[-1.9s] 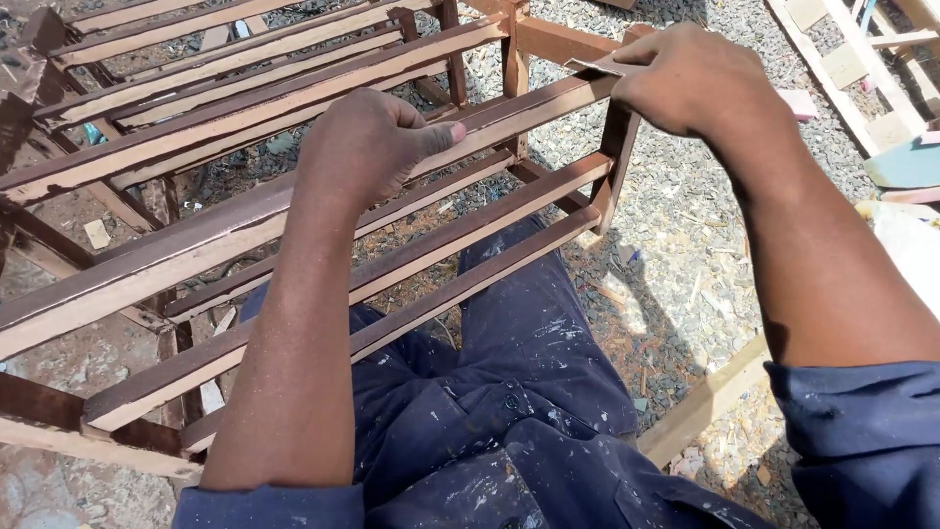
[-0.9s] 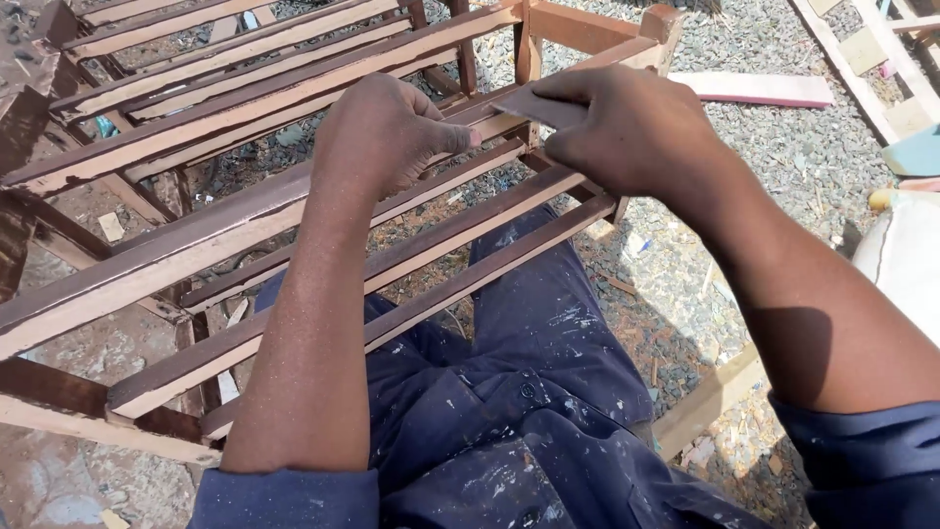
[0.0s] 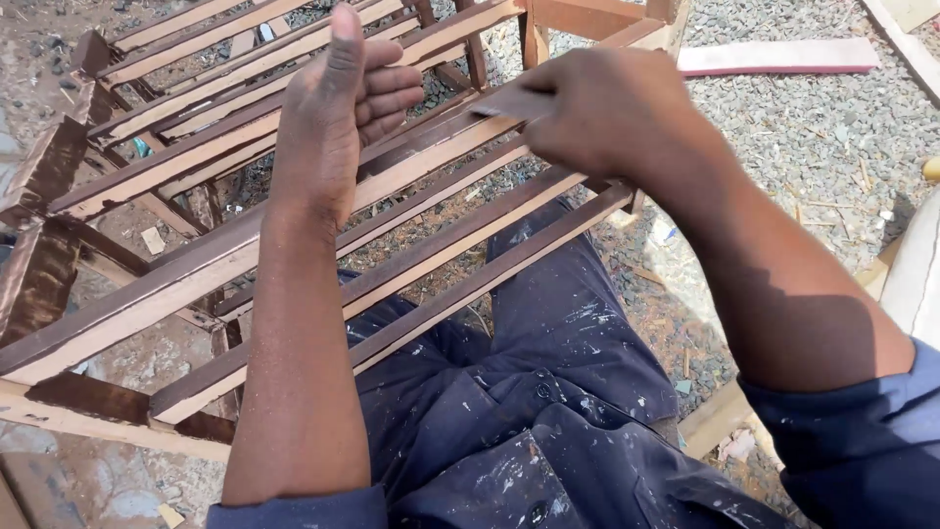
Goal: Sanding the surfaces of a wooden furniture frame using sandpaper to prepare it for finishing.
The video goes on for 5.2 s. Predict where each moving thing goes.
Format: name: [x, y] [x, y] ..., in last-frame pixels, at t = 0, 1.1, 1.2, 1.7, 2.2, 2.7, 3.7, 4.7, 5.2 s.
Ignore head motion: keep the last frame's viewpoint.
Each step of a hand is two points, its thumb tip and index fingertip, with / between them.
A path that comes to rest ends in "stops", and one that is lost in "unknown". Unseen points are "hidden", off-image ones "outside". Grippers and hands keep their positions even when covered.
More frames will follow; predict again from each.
piece of sandpaper: [514, 103] [551, 143] [623, 81] [583, 89] [630, 59] [623, 85] [555, 107] [518, 140] [456, 178]
left hand: [339, 41]/[400, 50] [495, 173]/[494, 121] [486, 174]/[490, 122] [488, 171]/[488, 119] [486, 173]/[489, 116] [485, 175]/[485, 119] [476, 171]/[488, 112] [481, 160]/[477, 112] [411, 51]/[445, 86]
right hand: [555, 136]/[522, 91] [554, 180]/[574, 111] [621, 137]/[655, 62] [583, 138]/[597, 66] [638, 116]/[643, 48] [623, 137]/[643, 72] [582, 149]/[580, 74] [527, 179]/[538, 105] [477, 211]/[479, 138]

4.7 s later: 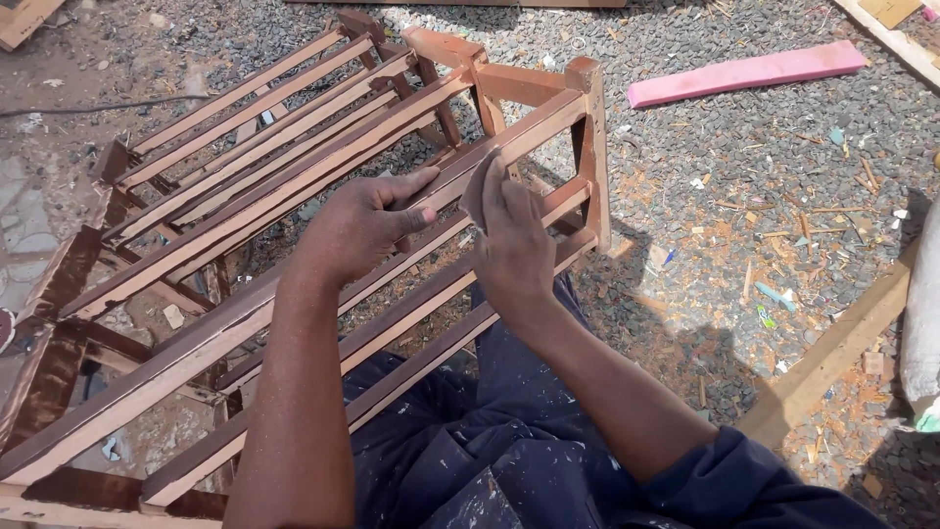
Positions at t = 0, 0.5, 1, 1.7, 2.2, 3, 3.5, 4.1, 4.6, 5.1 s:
piece of sandpaper: [479, 191] [425, 232] [551, 199] [548, 166] [568, 165] [471, 226] [561, 159] [491, 210] [568, 159] [506, 197]
left hand: [435, 216]/[431, 174] [359, 132]/[402, 153] [424, 187]/[429, 172] [433, 196]/[432, 177] [437, 198]/[431, 177] [445, 191]/[439, 174] [442, 188]/[432, 174] [444, 193]/[432, 179] [440, 196]/[428, 183] [450, 193]/[437, 180]
right hand: [494, 225]/[492, 159] [452, 259]/[439, 195] [545, 210]/[555, 188] [562, 149]/[566, 135] [591, 146]/[585, 130] [489, 197]/[490, 186] [582, 130]/[589, 119] [517, 182]/[516, 162] [600, 143]/[605, 125] [532, 169]/[545, 150]

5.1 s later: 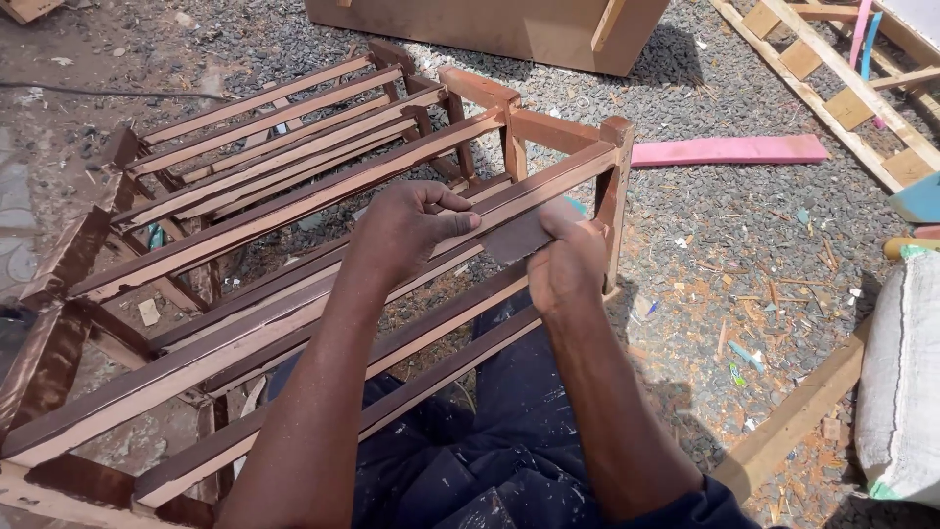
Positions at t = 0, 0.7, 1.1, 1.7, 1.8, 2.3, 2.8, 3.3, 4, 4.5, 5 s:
piece of sandpaper: [521, 234] [560, 251] [541, 274] [464, 249] [496, 229] [484, 242] [474, 259] [530, 236] [481, 260] [526, 261] [570, 288]
left hand: [480, 227]/[466, 213] [467, 222]/[465, 192] [443, 235]/[456, 198] [448, 220]/[439, 206] [446, 221]/[435, 206] [455, 224]/[443, 212] [455, 232]/[444, 223] [460, 239]/[447, 229] [465, 234]/[448, 229] [461, 232]/[436, 214] [497, 208]/[507, 184]
right hand: [549, 210]/[561, 195] [589, 235]/[584, 221] [567, 257]/[556, 240] [491, 227]/[488, 216] [534, 210]/[531, 202] [512, 212]/[519, 205] [506, 230]/[503, 226] [566, 212]/[565, 203] [501, 228]/[502, 228] [547, 238]/[539, 230] [595, 269]/[584, 257]

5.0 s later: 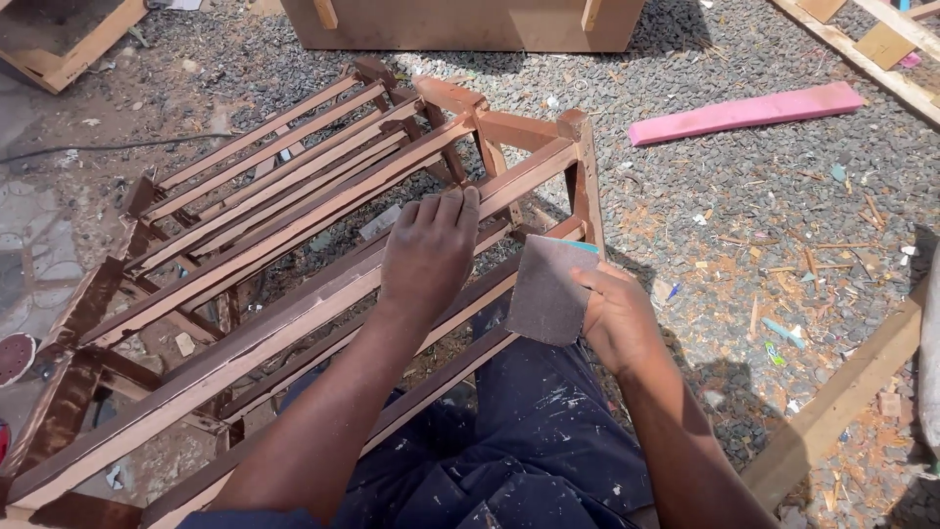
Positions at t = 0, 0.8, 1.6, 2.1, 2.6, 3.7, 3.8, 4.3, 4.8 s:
piece of sandpaper: [551, 289] [576, 297] [563, 307] [545, 309] [591, 250] [413, 153] [434, 183] [494, 198] [488, 193]
left hand: [462, 217]/[468, 191] [561, 175]/[545, 176] [536, 183]/[529, 177] [464, 223]/[463, 209] [405, 253]/[402, 239] [399, 167]/[398, 166] [427, 200]/[420, 196] [501, 176]/[500, 193] [502, 196]/[484, 217]
right hand: [573, 268]/[565, 256] [599, 274]/[593, 265] [583, 283]/[577, 268] [567, 287]/[557, 270] [618, 219]/[607, 211] [554, 72]/[552, 81] [540, 105]/[530, 114] [549, 120]/[536, 130] [544, 132]/[535, 142]

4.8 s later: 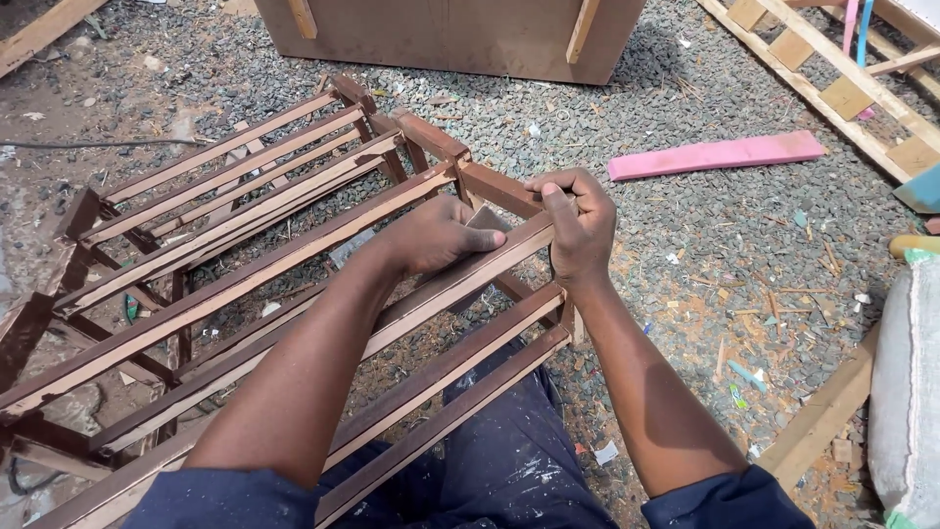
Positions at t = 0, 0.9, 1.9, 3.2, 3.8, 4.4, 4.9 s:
piece of sandpaper: [485, 235] [481, 240] [494, 243] [478, 259] [480, 250] [494, 233] [466, 249]
left hand: [499, 239]/[479, 259] [500, 236]/[490, 247] [517, 212]/[513, 237] [506, 226]/[517, 230] [508, 228]/[512, 235] [509, 207]/[520, 214] [490, 203]/[498, 217]

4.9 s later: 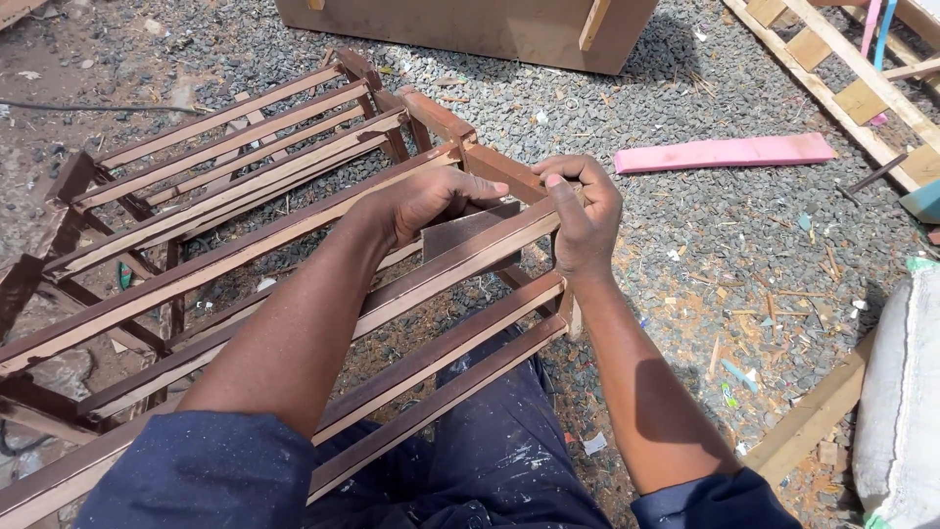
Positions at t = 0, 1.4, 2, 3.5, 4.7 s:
piece of sandpaper: [470, 235] [485, 222] [503, 207] [434, 228] [345, 316]
left hand: [496, 187]/[504, 202] [505, 179]/[513, 192] [528, 177]/[537, 177] [452, 211]/[471, 215] [336, 259]/[355, 273]
right hand: [549, 177]/[542, 182] [567, 154]/[564, 137] [561, 149]/[549, 141] [572, 142]/[577, 108] [565, 140]/[547, 116]

